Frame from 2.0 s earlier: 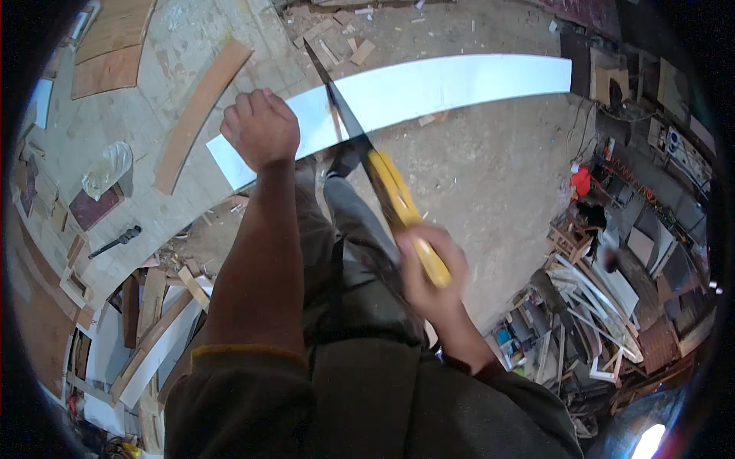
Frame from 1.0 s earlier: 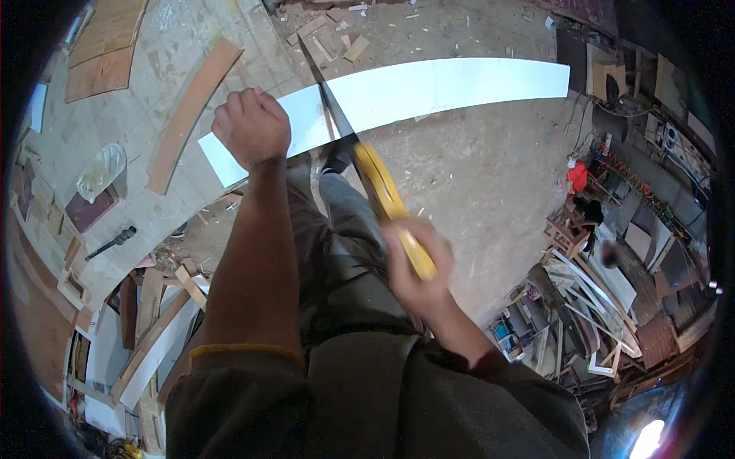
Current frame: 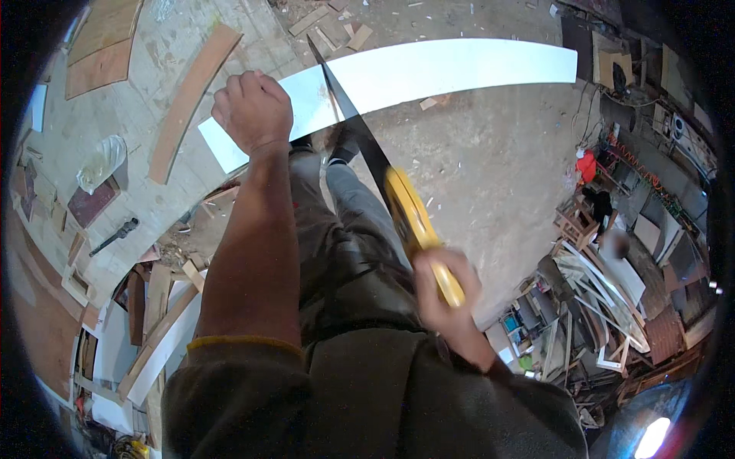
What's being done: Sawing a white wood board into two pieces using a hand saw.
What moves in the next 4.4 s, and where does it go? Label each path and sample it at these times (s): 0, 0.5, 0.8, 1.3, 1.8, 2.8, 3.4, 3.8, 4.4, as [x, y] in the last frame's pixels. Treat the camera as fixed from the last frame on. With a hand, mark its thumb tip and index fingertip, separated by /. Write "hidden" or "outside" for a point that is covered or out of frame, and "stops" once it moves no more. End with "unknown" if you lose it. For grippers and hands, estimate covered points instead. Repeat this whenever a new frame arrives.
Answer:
hand saw with yellow handle: [393, 179] [389, 159] [384, 155] [385, 153] [400, 170] [402, 163] [379, 133] [386, 140] [356, 101]
long white wood board: [390, 75] [398, 85] [401, 73] [400, 73] [406, 75] [400, 76] stops
left hand: [258, 72]/[251, 76] [273, 73]/[266, 78] [273, 77]/[267, 86] stops
right hand: [410, 246]/[412, 234] [416, 241]/[416, 232] [412, 237]/[411, 225] [416, 229]/[414, 217] [431, 254]/[430, 240] [434, 260]/[436, 244] [422, 227]/[429, 180] [435, 232]/[441, 186] [393, 168]/[390, 144]

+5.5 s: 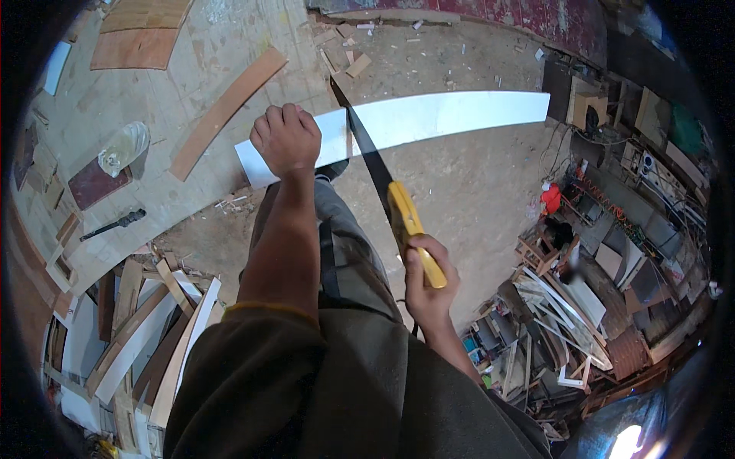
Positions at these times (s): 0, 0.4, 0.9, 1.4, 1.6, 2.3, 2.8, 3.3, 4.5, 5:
hand saw with yellow handle: [393, 189] [386, 155] [413, 221] [382, 151] [389, 167] [407, 211] [390, 170] [384, 153] [382, 154] [390, 183]
right hand: [411, 251]/[415, 237] [403, 205]/[405, 191] [432, 284]/[436, 271] [400, 200]/[403, 186] [408, 226]/[411, 211] [420, 258]/[422, 246] [410, 236]/[414, 225] [404, 218]/[405, 207] [394, 215]/[397, 206] [400, 228]/[404, 217]

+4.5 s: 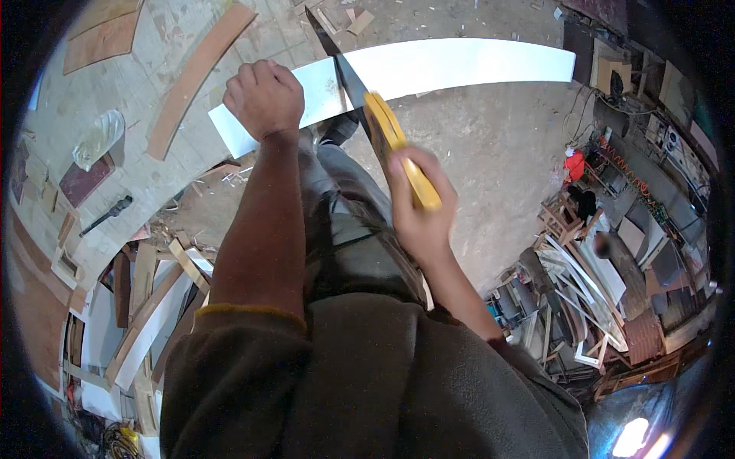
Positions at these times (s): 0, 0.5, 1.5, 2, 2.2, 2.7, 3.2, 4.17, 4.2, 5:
hand saw with yellow handle: [371, 106] [382, 139] [362, 96] [335, 89] [338, 88] [355, 85] [340, 83] [342, 83] [342, 82] [355, 109]
long white wood board: [394, 70] [392, 70] [406, 71] [392, 52] [397, 57] [392, 61] [401, 56] stops
left hand: [274, 65]/[267, 69] [273, 67]/[268, 70] [288, 65]/[281, 68] [276, 62]/[268, 67] [274, 57]/[269, 62] [277, 65]/[265, 68] [273, 66]/[261, 66] [259, 66]/[254, 70] [257, 65]/[253, 70] [250, 68]/[246, 72]
right hand: [392, 180]/[395, 168] [399, 195]/[402, 182] [398, 144]/[398, 133] [368, 128]/[368, 115] [371, 130]/[371, 112] [385, 126]/[387, 109] [363, 137]/[364, 105] [371, 156]/[372, 109] [371, 155]/[374, 108] [374, 176]/[372, 165]

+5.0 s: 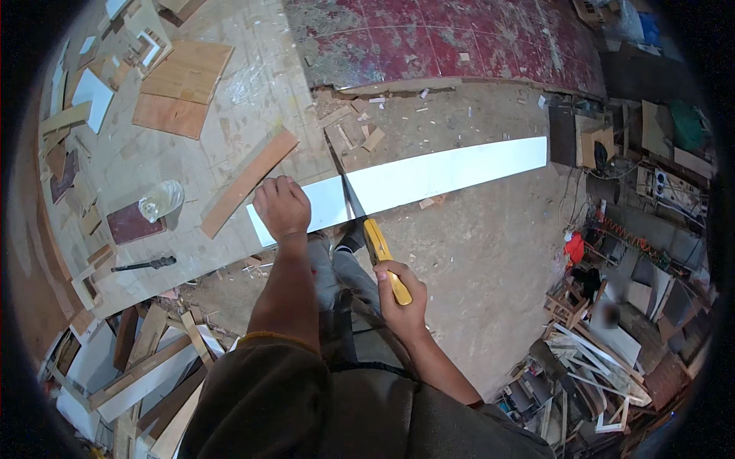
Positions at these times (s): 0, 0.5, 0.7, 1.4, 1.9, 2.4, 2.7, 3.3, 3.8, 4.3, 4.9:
hand saw with yellow handle: [367, 224] [375, 238] [365, 222] [369, 236] [375, 248] [371, 229] [368, 220] [370, 216] [375, 213] [384, 238] [392, 252]
right hand: [379, 273]/[378, 265] [380, 290]/[380, 284] [371, 280]/[373, 272] [377, 292]/[379, 287] [381, 300]/[384, 294] [379, 285]/[382, 280] [375, 274]/[378, 267] [382, 266]/[384, 260] [383, 264]/[384, 258] [388, 293]/[390, 290] [398, 304]/[401, 298]

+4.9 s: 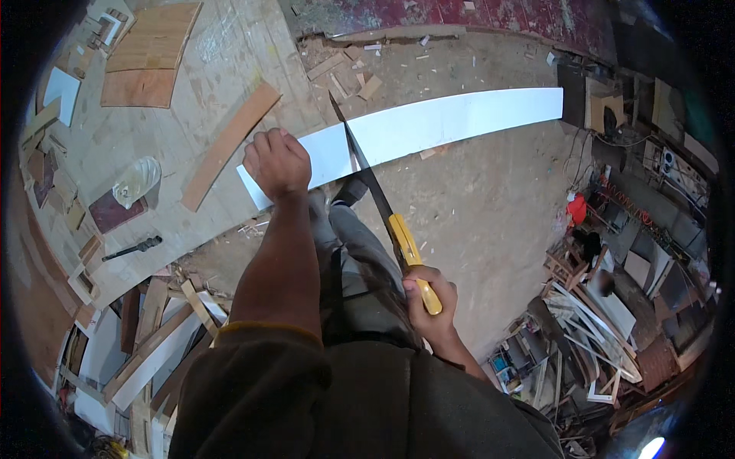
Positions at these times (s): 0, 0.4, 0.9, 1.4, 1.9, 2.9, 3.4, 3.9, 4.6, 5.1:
hand saw with yellow handle: [394, 219] [401, 229] [391, 219] [396, 217] [388, 194] [384, 193] [406, 236] [384, 241] [386, 241] [413, 226]
long white wood board: [402, 130] [404, 130] [402, 130] [403, 130] [401, 129] [399, 131] [399, 132] [403, 128] [405, 124] [413, 118]
right hand: [400, 278]/[403, 272] [410, 285]/[413, 281] [404, 286]/[408, 281] [406, 279]/[410, 273] [404, 265]/[408, 260] [405, 260]/[408, 254] [419, 300]/[422, 295] [404, 309]/[408, 302] [390, 312]/[393, 297] [415, 295]/[420, 283]

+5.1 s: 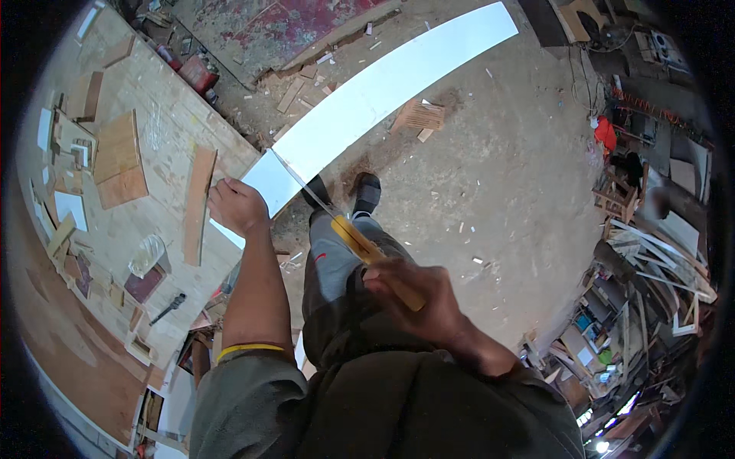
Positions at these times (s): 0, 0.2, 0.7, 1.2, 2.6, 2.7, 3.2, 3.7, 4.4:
hand saw with yellow handle: [339, 221] [339, 220] [341, 213] [306, 199] [324, 215] [314, 198] [337, 234] [317, 204] [321, 206]
long white wood board: [353, 109] [350, 109] [353, 109] [350, 112] [349, 119] [350, 120] [342, 123] stops
right hand: [369, 292]/[366, 279] [371, 285]/[372, 268] [369, 294]/[362, 273] [333, 260]/[329, 247] [355, 290]/[351, 274] [351, 272]/[348, 260] [367, 289]/[359, 272] [364, 281]/[352, 265] [366, 285]/[355, 272]

